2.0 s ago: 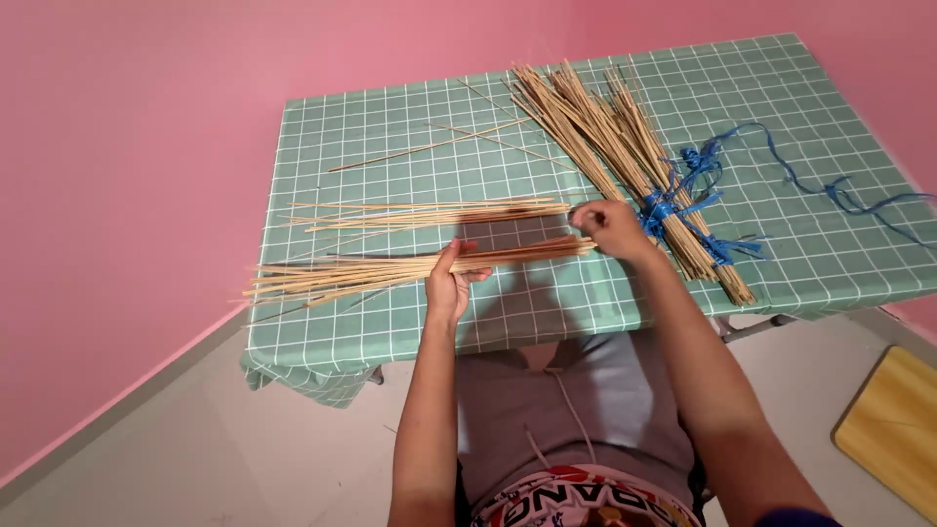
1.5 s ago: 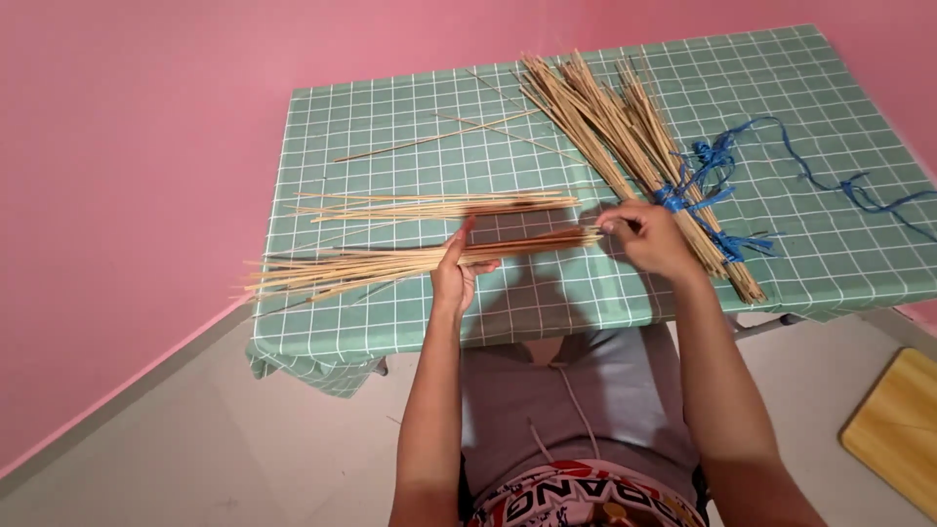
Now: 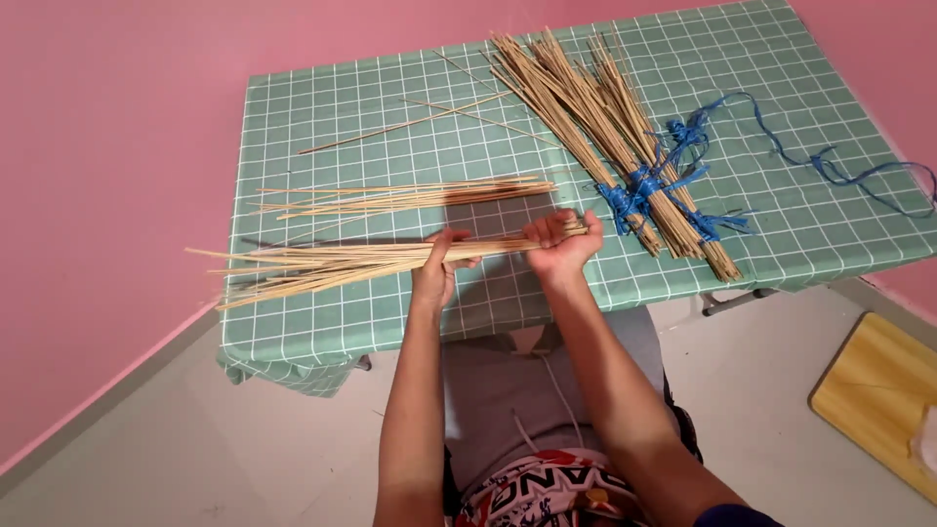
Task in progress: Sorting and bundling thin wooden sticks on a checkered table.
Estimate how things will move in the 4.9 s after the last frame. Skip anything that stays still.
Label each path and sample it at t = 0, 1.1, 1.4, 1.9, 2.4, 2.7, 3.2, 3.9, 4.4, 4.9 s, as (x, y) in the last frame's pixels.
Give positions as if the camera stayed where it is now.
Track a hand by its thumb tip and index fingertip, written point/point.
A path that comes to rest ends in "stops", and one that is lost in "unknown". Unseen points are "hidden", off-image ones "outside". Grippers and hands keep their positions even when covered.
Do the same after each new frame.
left hand: (447, 232)/(464, 235) (440, 242)/(467, 243) (446, 242)/(470, 243) (439, 240)/(465, 243) (438, 242)/(460, 245) (437, 242)/(461, 243) (439, 242)/(446, 212) (442, 235)/(449, 237) (441, 235)/(448, 238) (446, 239)/(461, 221)
right hand: (595, 211)/(571, 219) (580, 214)/(565, 223) (578, 213)/(568, 217) (575, 199)/(565, 210) (562, 172)/(557, 161) (556, 178)/(551, 175) (587, 180)/(572, 178) (558, 210)/(544, 208) (553, 197)/(547, 193) (618, 174)/(591, 167)

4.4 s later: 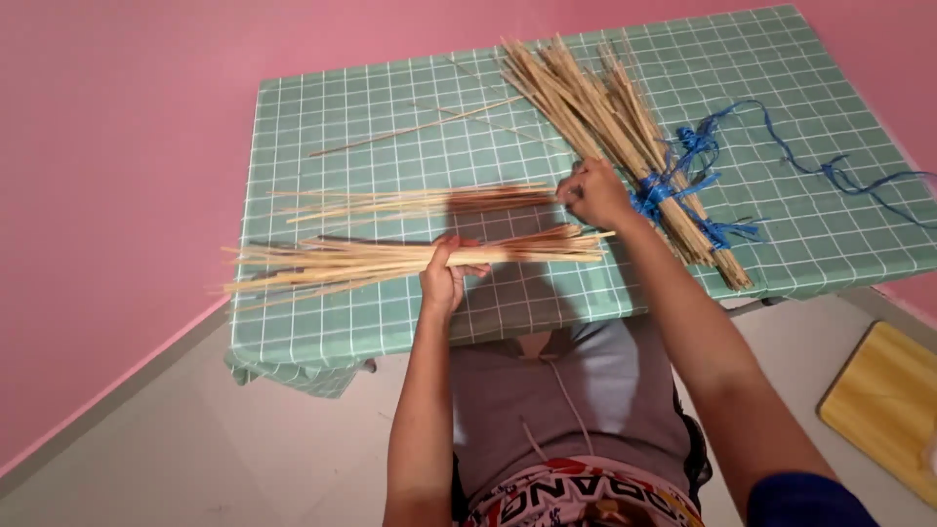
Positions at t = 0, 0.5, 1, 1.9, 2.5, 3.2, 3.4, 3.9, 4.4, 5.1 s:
thin wooden stick: hidden (498, 201) (461, 240) hidden hidden hidden hidden hidden hidden hidden
thin wooden stick: hidden hidden hidden hidden hidden hidden (432, 190) (445, 187) (445, 229) hidden
left hand: (452, 239)/(459, 242) (457, 243)/(472, 226) (452, 235)/(468, 224) (448, 235)/(468, 238) (453, 238)/(469, 227) (449, 234)/(465, 235) (453, 235)/(465, 238) (453, 235)/(465, 237) (453, 236)/(459, 220) (452, 235)/(464, 230)
right hand: (564, 202)/(558, 198) (632, 181)/(605, 173) (586, 219)/(568, 217) (558, 208)/(554, 195) (590, 183)/(583, 180) (590, 205)/(576, 196) (568, 188)/(560, 183) (584, 183)/(571, 181) (587, 216)/(575, 211) (540, 266)/(563, 199)

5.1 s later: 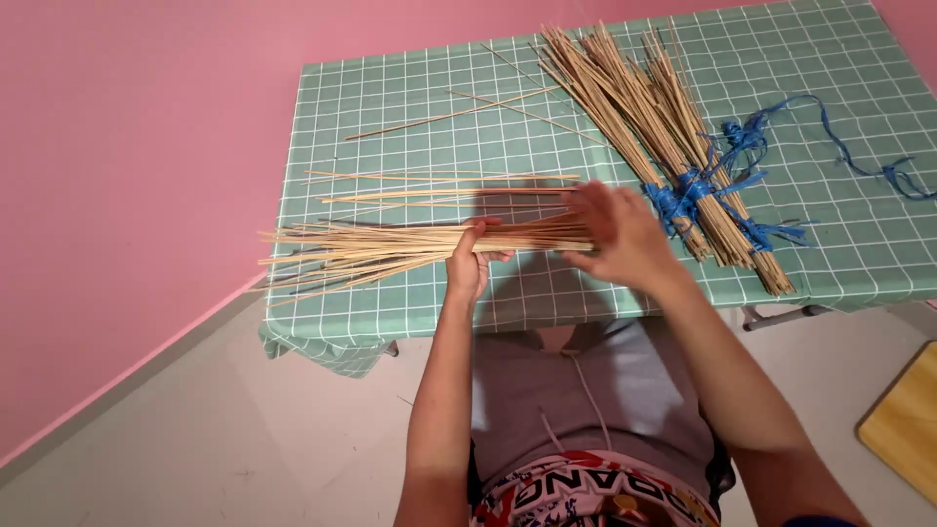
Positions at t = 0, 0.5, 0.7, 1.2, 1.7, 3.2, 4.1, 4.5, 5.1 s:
small bunch of wooden sticks: (451, 189) (451, 189) (451, 189) (451, 189) (451, 189) (468, 175) (456, 191) (442, 235) hidden
left hand: (480, 225)/(492, 221) (475, 222)/(500, 231) (476, 225)/(500, 228) (482, 225)/(491, 224) (486, 223)/(494, 229) (486, 223)/(491, 229) (481, 219)/(482, 200) (481, 221)/(485, 213) (473, 221)/(482, 226)
right hand: (568, 260)/(595, 192) (578, 246)/(584, 236) (575, 242)/(587, 237) (572, 254)/(579, 244) (564, 254)/(576, 239) (592, 193)/(581, 190) (599, 218)/(588, 214) (593, 228)/(595, 235) (558, 246)/(569, 237)

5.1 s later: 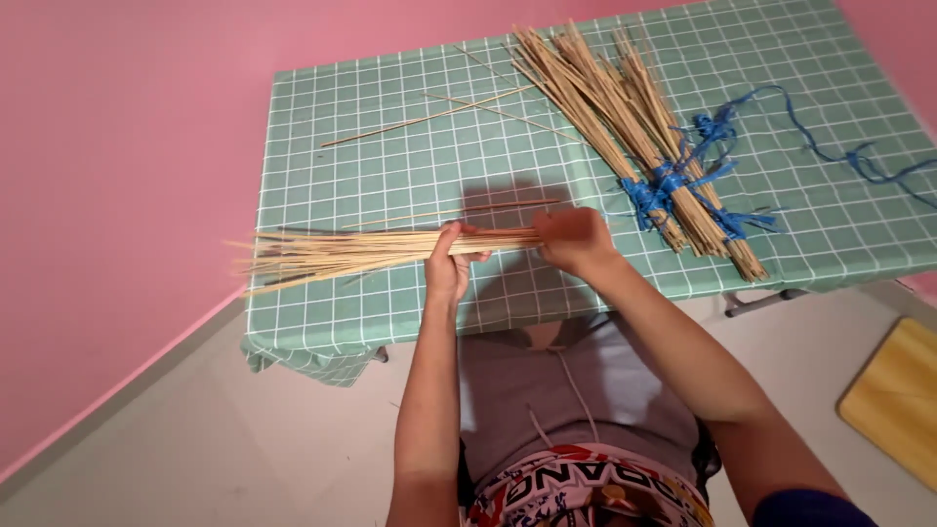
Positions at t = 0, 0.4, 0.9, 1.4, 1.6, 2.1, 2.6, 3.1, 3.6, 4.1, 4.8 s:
bundle of thin wooden sticks: (417, 246) (410, 245) (408, 247) (421, 246) (424, 249) (423, 249) (423, 245) (429, 249) (435, 233) (442, 231) (458, 245)
thin wooden stick: (454, 211) (454, 211) (454, 211) (465, 216) (479, 175) (468, 221) hidden hidden hidden hidden hidden
left hand: (455, 225)/(465, 229) (467, 226)/(473, 219) (469, 230)/(474, 231) (471, 229)/(474, 230) (472, 232)/(475, 225) (475, 233)/(481, 216) (459, 223)/(458, 219) (467, 225)/(471, 226) (505, 251)/(496, 235) (477, 211)/(497, 221) (478, 210)/(479, 249)
right hand: (541, 245)/(551, 236) (526, 245)/(550, 252) (524, 271)/(519, 230) (557, 207)/(551, 205) (586, 185)/(581, 182) (598, 228)/(580, 221) (565, 256)/(582, 278) (560, 187)/(556, 180) (629, 186)/(607, 210) (644, 189)/(618, 215) (694, 211)/(626, 221)

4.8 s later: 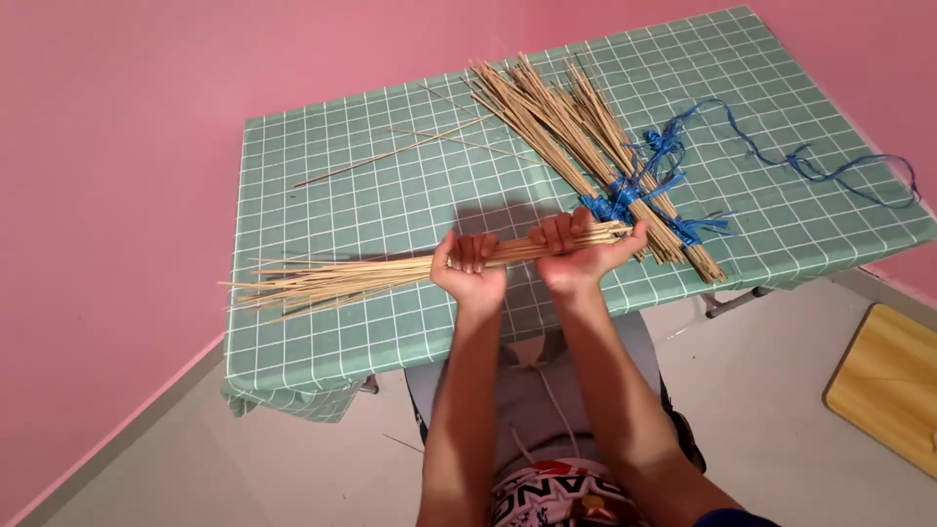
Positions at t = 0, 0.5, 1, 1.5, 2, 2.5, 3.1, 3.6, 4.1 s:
bundle of thin wooden sticks: (429, 266) (416, 265) (418, 272) (412, 279) (415, 279) (408, 279) (414, 275) (439, 268) (449, 265)
tangled blue plastic string: (663, 141) (663, 141) (663, 141) (663, 141) (674, 144) (714, 111) (580, 148) (574, 162) (515, 233)
left hand: (446, 232)/(451, 269) (468, 234)/(485, 227) (457, 252)/(467, 252) (442, 258)/(451, 259) (447, 256)/(461, 257) (444, 255)/(461, 254) (446, 249)/(459, 248) (457, 247)/(483, 241) (476, 250)/(501, 233)
right hand: (648, 219)/(587, 233) (621, 217)/(587, 235) (593, 223)/(559, 229) (641, 178)/(643, 175) (679, 169)/(676, 143) (709, 115)/(716, 113) (596, 156)/(599, 149) (567, 183)/(566, 197) (532, 248)/(513, 241)

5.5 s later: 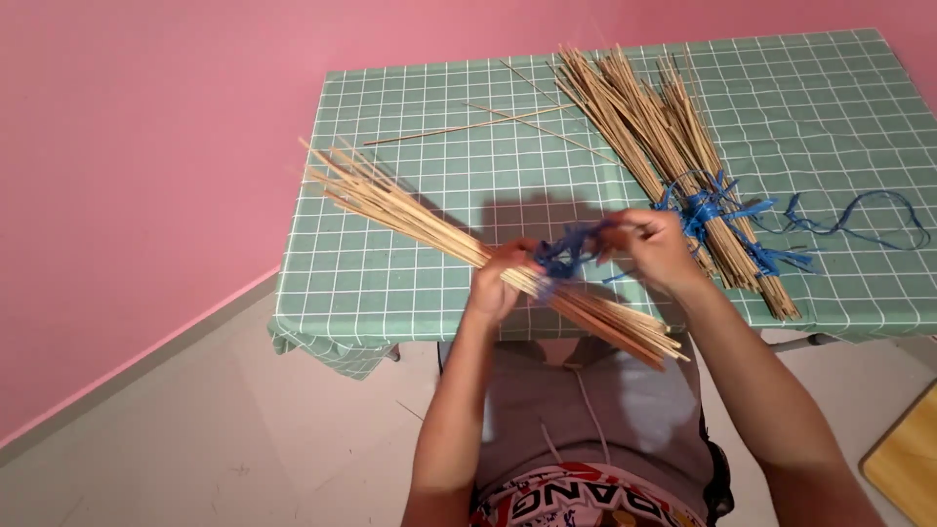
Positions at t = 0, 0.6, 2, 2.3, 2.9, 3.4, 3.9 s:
bundle of thin wooden sticks: (492, 262) (452, 262) (469, 251) (466, 254) (500, 259) (505, 262) (510, 260)
tangled blue plastic string: (565, 252) (498, 251) (526, 236) (598, 197) (594, 238) (578, 259) (546, 244)
left hand: (514, 253)/(533, 246) (448, 240)/(475, 244) (477, 229)/(492, 227) (463, 230)/(478, 231) (530, 253)/(555, 221) (537, 258)/(556, 250) (511, 239)/(539, 246)
right hand: (614, 221)/(610, 218) (679, 190)/(672, 182) (562, 235)/(558, 221) (621, 193)/(617, 186) (603, 223)/(588, 223) (573, 245)/(562, 238) (578, 267)/(554, 243)

